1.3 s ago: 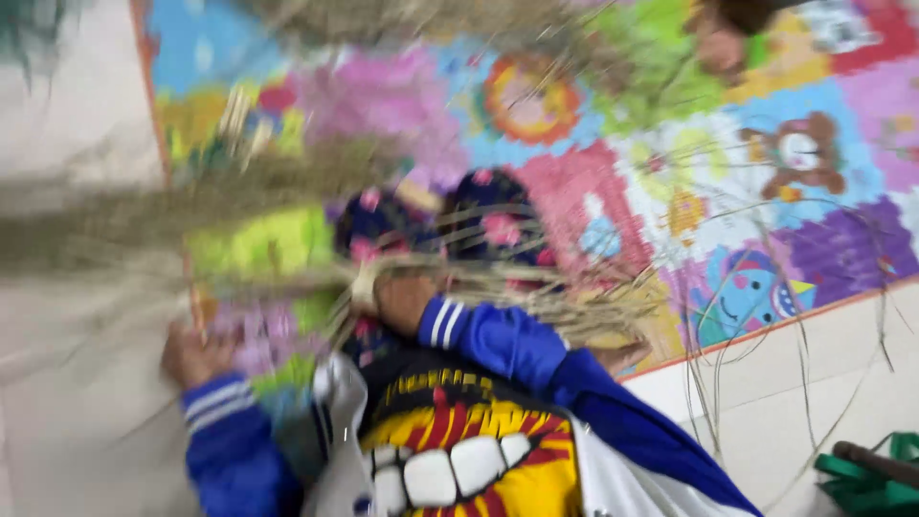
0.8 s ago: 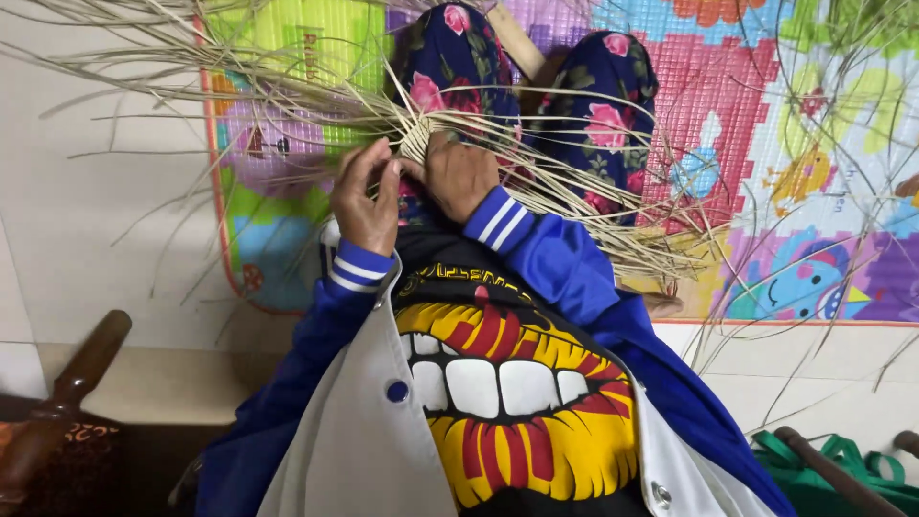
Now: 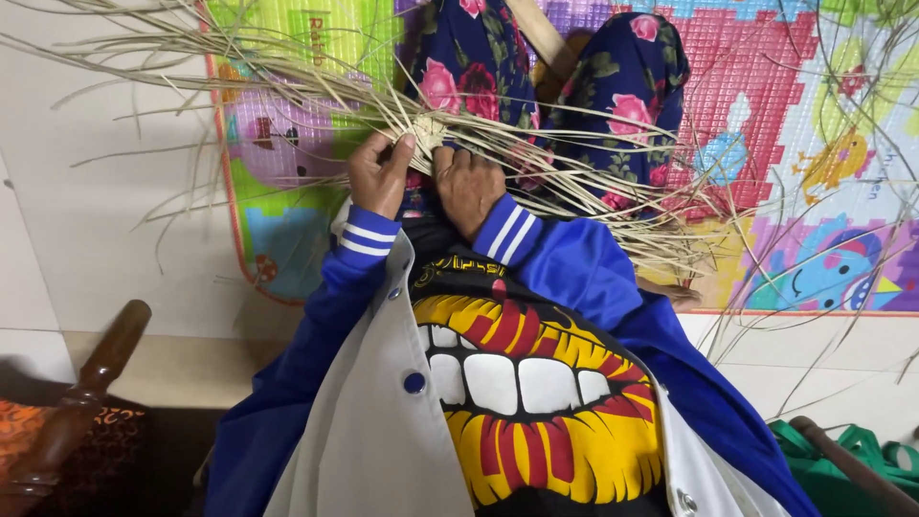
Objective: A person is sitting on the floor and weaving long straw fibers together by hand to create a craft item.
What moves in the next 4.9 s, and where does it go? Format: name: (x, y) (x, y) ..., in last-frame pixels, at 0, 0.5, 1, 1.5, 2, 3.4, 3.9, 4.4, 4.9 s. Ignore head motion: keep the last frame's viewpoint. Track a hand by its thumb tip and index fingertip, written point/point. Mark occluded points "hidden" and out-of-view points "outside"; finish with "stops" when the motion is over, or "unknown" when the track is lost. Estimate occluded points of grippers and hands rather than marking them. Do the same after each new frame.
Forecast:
partly woven straw piece: (424, 136) (429, 140) (432, 139) (447, 172) (442, 161) (453, 140) (443, 145) (427, 149) (429, 173)
left hand: (416, 138)/(414, 138) (414, 136)/(408, 149) (443, 140)/(431, 141) (450, 177)/(436, 161) (449, 168)/(443, 160) (455, 147)/(450, 142) (385, 134)/(405, 130) (443, 153)/(416, 168) (424, 172)/(421, 184)
right hand: (445, 160)/(451, 158) (451, 174)/(455, 164) (565, 216)/(566, 211) (675, 242)/(673, 216) (654, 226)/(658, 238) (669, 208)/(677, 209) (647, 191)/(643, 177) (448, 209)/(460, 203) (478, 167)/(495, 135)

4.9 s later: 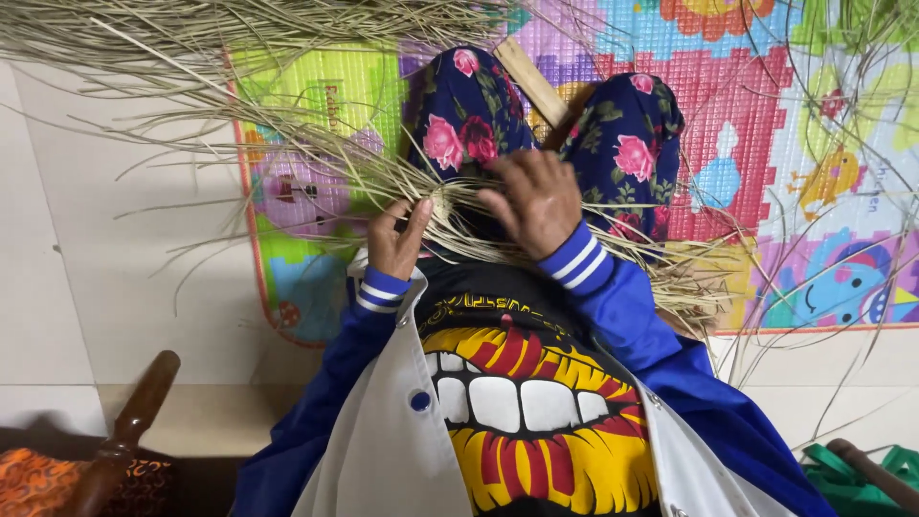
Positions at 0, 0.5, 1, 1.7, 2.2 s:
partly woven straw piece: (435, 204) (432, 203) (437, 194) (431, 222) (441, 224)
left hand: (430, 203)/(428, 214) (424, 114)/(435, 101) (375, 136)/(364, 154) (385, 86)/(384, 57) (371, 222)/(367, 217)
right hand: (479, 196)/(493, 167) (514, 233)/(525, 223) (538, 213)/(536, 202) (563, 196)/(558, 193) (505, 223)/(506, 211)

